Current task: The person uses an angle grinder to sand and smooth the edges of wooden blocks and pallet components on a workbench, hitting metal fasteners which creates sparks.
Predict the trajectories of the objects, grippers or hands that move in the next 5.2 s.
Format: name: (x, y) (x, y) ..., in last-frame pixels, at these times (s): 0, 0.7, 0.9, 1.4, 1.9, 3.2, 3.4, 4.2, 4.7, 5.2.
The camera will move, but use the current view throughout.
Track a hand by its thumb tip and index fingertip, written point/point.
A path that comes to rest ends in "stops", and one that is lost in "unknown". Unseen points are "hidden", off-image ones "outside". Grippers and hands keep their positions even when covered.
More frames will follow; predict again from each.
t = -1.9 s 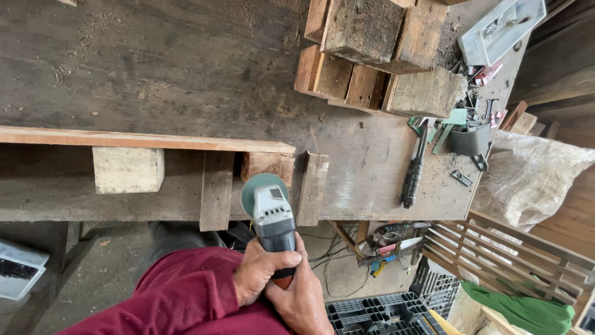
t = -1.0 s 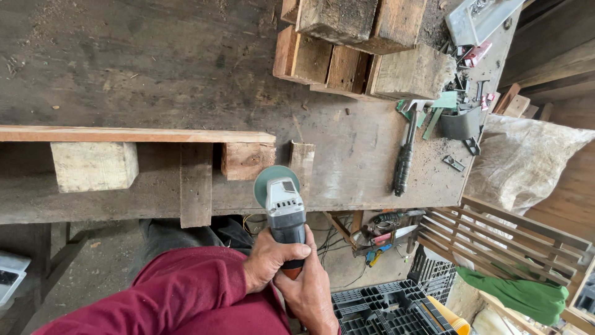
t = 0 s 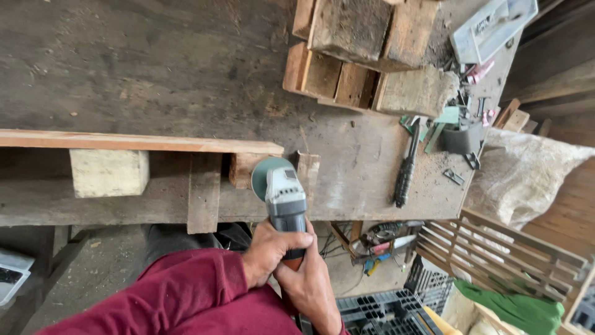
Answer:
angle grinder with green disc: (286, 207) (232, 196) (184, 193) (180, 173) (201, 173) (200, 166) (142, 160) (226, 177) (245, 185) (281, 206)
left hand: (306, 239)/(305, 232) (258, 227)/(259, 215) (213, 216)/(218, 208) (210, 196)/(218, 193) (231, 195)/(233, 188) (234, 193)/(234, 184) (178, 179)/(186, 174) (255, 200)/(255, 192) (268, 208)/(272, 201) (303, 231)/(304, 224)
right hand: (277, 260)/(305, 221) (224, 257)/(260, 201) (184, 257)/(221, 195) (183, 241)/(220, 175) (197, 235)/(235, 172) (206, 230)/(230, 171) (163, 226)/(184, 157) (223, 233)/(254, 174) (242, 238)/(273, 186) (274, 258)/(304, 213)

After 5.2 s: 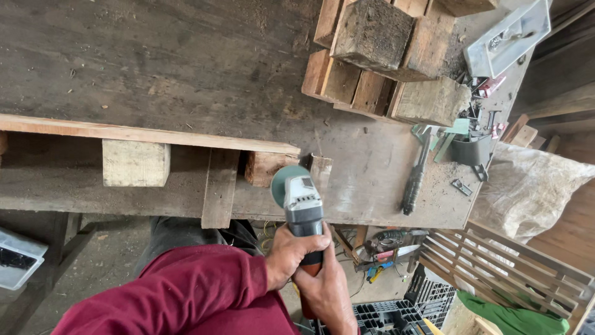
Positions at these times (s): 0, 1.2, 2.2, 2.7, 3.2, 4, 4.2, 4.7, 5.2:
angle grinder with green disc: (303, 214) (305, 216) (280, 208) (269, 208) (201, 191) (192, 181) (190, 181) (194, 174) (183, 171)
left hand: (324, 241)/(324, 233) (325, 245)/(321, 235) (300, 236)/(300, 227) (289, 240)/(290, 231) (226, 220)/(231, 213) (216, 210)/(222, 202) (215, 208)/(222, 202) (217, 207)/(222, 201) (213, 198)/(221, 190)
right hand: (294, 266)/(325, 223) (292, 266)/(323, 222) (275, 262)/(307, 214) (255, 263)/(292, 214) (191, 251)/(236, 198) (178, 240)/(224, 191) (174, 238)/(220, 186) (179, 237)/(227, 186) (170, 229)/(218, 171)

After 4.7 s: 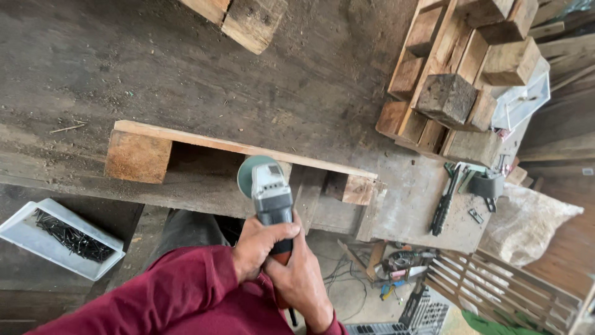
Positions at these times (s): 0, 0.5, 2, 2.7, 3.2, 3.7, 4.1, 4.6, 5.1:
angle grinder with green disc: (272, 202) (269, 200) (278, 207) (271, 224) (276, 227) (283, 220) (277, 220) (253, 197) (153, 144)
left hand: (292, 229)/(293, 224) (295, 223)/(296, 214) (298, 234)/(296, 227) (292, 252)/(290, 240) (297, 255)/(295, 239) (300, 250)/(298, 239) (297, 249)/(295, 235) (276, 237)/(275, 221) (188, 169)/(193, 162)
right hand: (269, 256)/(298, 211) (266, 249)/(296, 200) (265, 256)/(296, 215) (261, 275)/(296, 225) (263, 277)/(301, 228) (271, 272)/(302, 229) (264, 270)/(299, 220) (234, 270)/(277, 205) (161, 229)/(196, 151)

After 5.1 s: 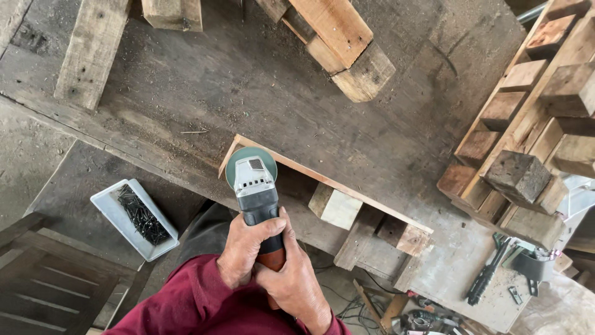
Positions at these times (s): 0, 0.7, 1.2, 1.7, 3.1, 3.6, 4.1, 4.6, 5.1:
angle grinder with green disc: (258, 200) (309, 194) (303, 191) (297, 192) (344, 225) (331, 219) (293, 219) (274, 205) (265, 189)
left hand: (279, 221)/(280, 215) (329, 220)/(328, 215) (324, 213)/(321, 206) (320, 216)/(319, 212) (360, 253)/(356, 246) (348, 245)/(344, 237) (317, 242)/(314, 232) (302, 224)/(300, 218) (290, 209)/(287, 202)
right hand: (260, 265)/(284, 208) (311, 257)/(331, 206) (310, 254)/(325, 207) (296, 251)/(320, 203) (335, 280)/(362, 240) (322, 274)/(348, 230) (304, 283)/(318, 226) (287, 265)/(301, 213) (274, 249)/(287, 199)

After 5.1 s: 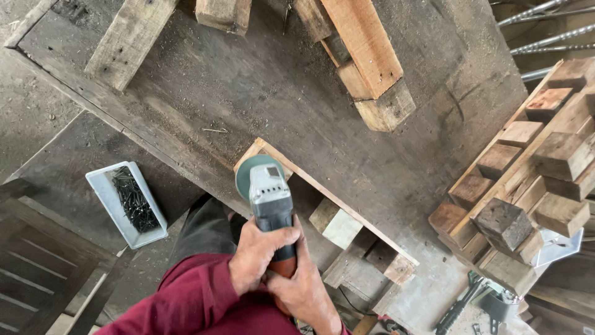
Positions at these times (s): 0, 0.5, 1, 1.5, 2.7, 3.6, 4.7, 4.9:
angle grinder with green disc: (271, 207) (268, 208) (279, 206) (275, 208) (262, 212) (269, 211) (280, 222) (283, 222)
left hand: (294, 233)/(292, 224) (293, 231)/(292, 222) (303, 232)/(300, 220) (297, 231)/(298, 222) (289, 238)/(285, 226) (294, 238)/(287, 224) (305, 248)/(297, 229) (305, 248)/(301, 233)
right hand: (271, 274)/(293, 220) (271, 275)/(293, 213) (280, 274)/(303, 216) (283, 272)/(304, 212) (268, 281)/(290, 217) (266, 276)/(291, 218) (285, 288)/(309, 227) (282, 284)/(309, 226)

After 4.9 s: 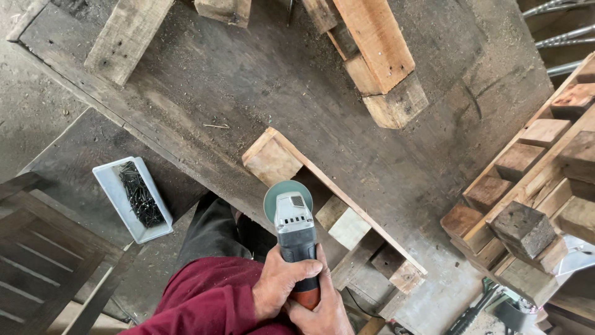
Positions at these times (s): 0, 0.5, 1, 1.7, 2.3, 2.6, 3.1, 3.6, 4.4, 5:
angle grinder with green disc: (296, 235) (293, 233) (288, 227) (321, 243) (335, 262) (354, 282) (376, 290) (403, 276) (402, 258) (363, 261)
pallet plank with three wooden blocks: (347, 221) (347, 221) (347, 221) (347, 221) (347, 221) (347, 221) (347, 221) (386, 246) (369, 210) (355, 201)
left hand: (316, 265)/(313, 249) (313, 262)/(311, 248) (310, 258)/(311, 249) (338, 274)/(337, 264) (347, 295)/(345, 282) (363, 321)/(360, 307) (349, 288)/(348, 283) (335, 252)/(343, 224) (331, 222)/(352, 179) (379, 286)/(376, 278)
right hand: (290, 300)/(321, 242) (286, 298)/(319, 239) (285, 296)/(318, 240) (307, 307)/(344, 253) (314, 324)/(351, 277) (323, 326)/(361, 295) (352, 312)/(371, 292) (376, 299)/(395, 280) (372, 274)/(392, 260) (343, 291)/(375, 264)

